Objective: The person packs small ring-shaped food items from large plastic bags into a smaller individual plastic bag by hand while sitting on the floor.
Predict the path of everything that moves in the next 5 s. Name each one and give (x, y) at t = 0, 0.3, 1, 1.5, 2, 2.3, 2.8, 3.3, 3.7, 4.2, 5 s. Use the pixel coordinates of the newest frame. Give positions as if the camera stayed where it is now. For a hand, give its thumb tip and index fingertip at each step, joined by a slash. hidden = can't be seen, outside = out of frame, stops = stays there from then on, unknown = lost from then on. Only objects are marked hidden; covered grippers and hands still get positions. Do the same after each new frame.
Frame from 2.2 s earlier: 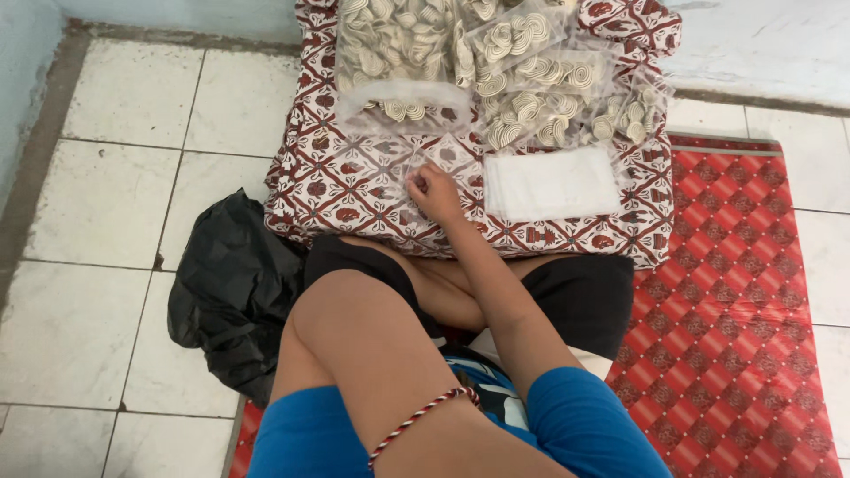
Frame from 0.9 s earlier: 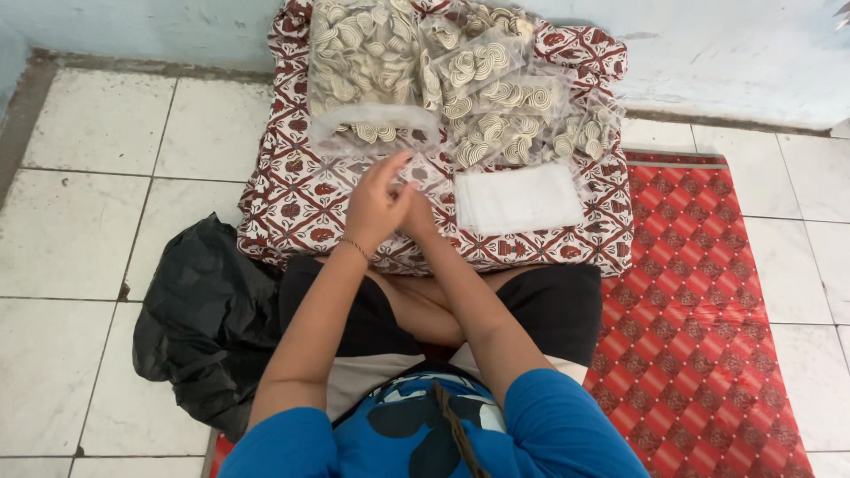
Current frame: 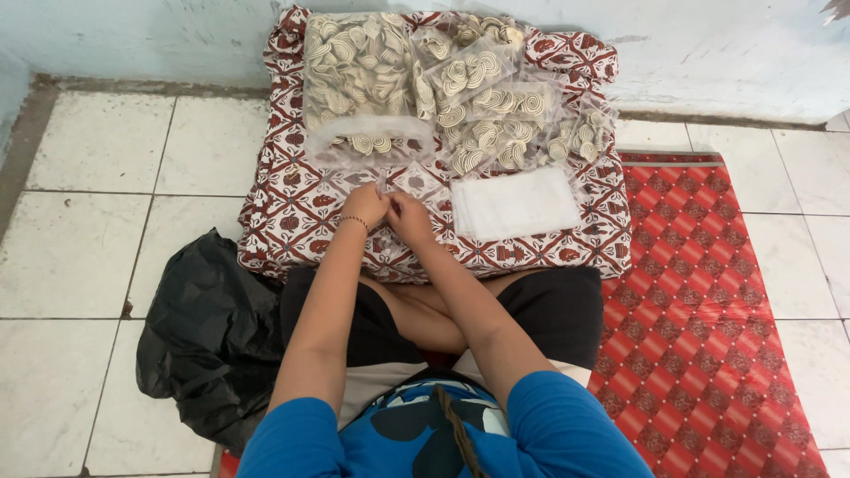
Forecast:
small clear plastic bag: (361, 183) (362, 183) (359, 183) (357, 187) (357, 189) (357, 191) (357, 191) (355, 195) (353, 196) (347, 196) (343, 200)
left hand: (387, 197)/(382, 202) (384, 200)/(388, 203) (378, 203)/(378, 206) (380, 206)/(382, 203) (381, 211)/(385, 192) (385, 216)/(392, 197) (390, 214)/(381, 188) (387, 201)/(365, 175) (384, 200)/(356, 174) (386, 201)/(363, 180) (381, 202)/(365, 185)
right hand: (382, 206)/(382, 199) (380, 210)/(385, 204) (377, 204)/(380, 208) (381, 207)/(384, 214) (381, 211)/(381, 204) (379, 215)/(386, 206) (384, 208)/(388, 204) (388, 207)/(394, 195) (385, 206)/(386, 200) (380, 214)/(377, 211) (375, 217)/(375, 219)

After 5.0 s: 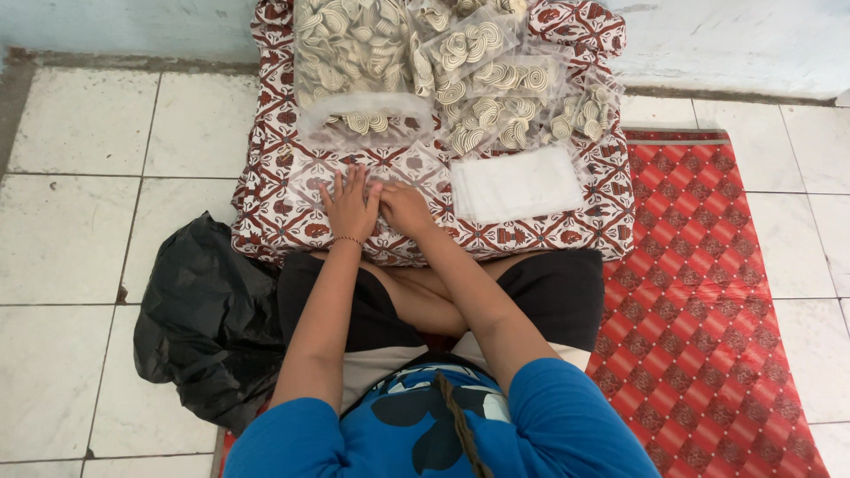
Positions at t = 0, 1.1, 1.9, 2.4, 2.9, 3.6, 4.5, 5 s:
right hand: (374, 200)/(374, 202) (376, 196)/(371, 189) (374, 198)/(366, 185) (375, 201)/(367, 186) (381, 197)/(372, 181) (384, 192)/(381, 174) (384, 185)/(381, 177) (388, 185)/(389, 182)

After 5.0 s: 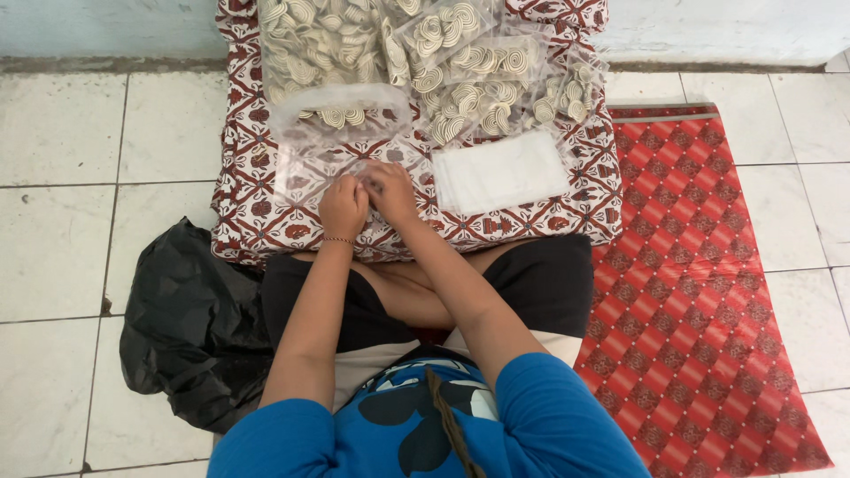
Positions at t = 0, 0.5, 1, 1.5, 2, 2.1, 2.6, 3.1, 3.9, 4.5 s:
small clear plastic bag: (321, 173) (329, 154) (337, 169) (336, 170) (338, 171) (338, 172) (326, 167) (328, 168) (330, 172) (336, 174)
left hand: (362, 186)/(355, 191) (327, 178)/(301, 159) (293, 173)/(284, 161) (292, 176)/(284, 166) (294, 176)/(288, 176) (292, 175)/(287, 176) (280, 171)/(273, 172) (279, 171)/(277, 171) (284, 172)/(283, 173) (298, 178)/(293, 177)
right hand: (360, 185)/(361, 182) (353, 196)/(356, 159) (346, 204)/(350, 167) (346, 203)/(350, 167) (347, 199)/(352, 167) (347, 199)/(351, 165) (366, 181)/(362, 173) (368, 174)/(367, 169) (358, 180)/(361, 171) (373, 171)/(374, 174)

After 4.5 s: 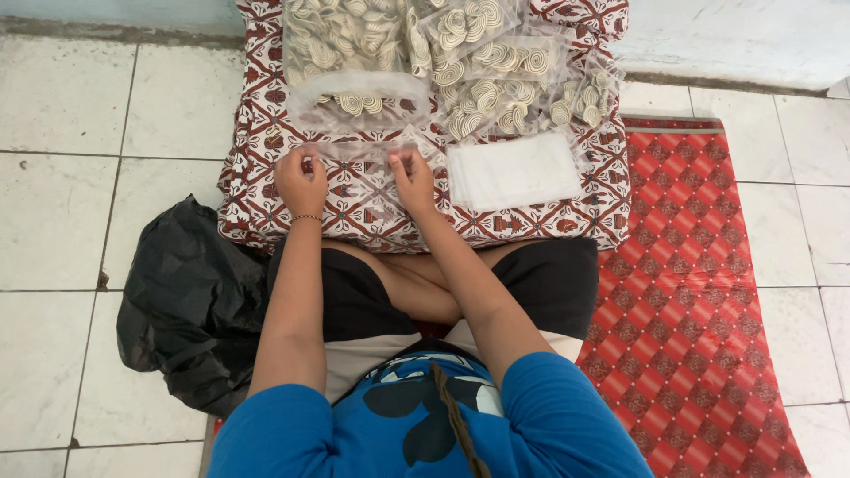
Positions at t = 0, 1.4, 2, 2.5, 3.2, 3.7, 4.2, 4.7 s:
left hand: (315, 161)/(310, 159) (318, 161)/(315, 156) (315, 166)/(310, 164) (312, 165)/(307, 161) (320, 166)/(268, 145) (381, 182)/(362, 129) (382, 182)/(362, 133) (375, 177)/(344, 132)
right hand: (391, 159)/(392, 163) (398, 166)/(395, 167) (394, 170)/(397, 170) (391, 156)/(395, 166) (374, 170)/(373, 171) (378, 181)/(380, 177) (382, 169)/(384, 172) (383, 149)/(382, 147)

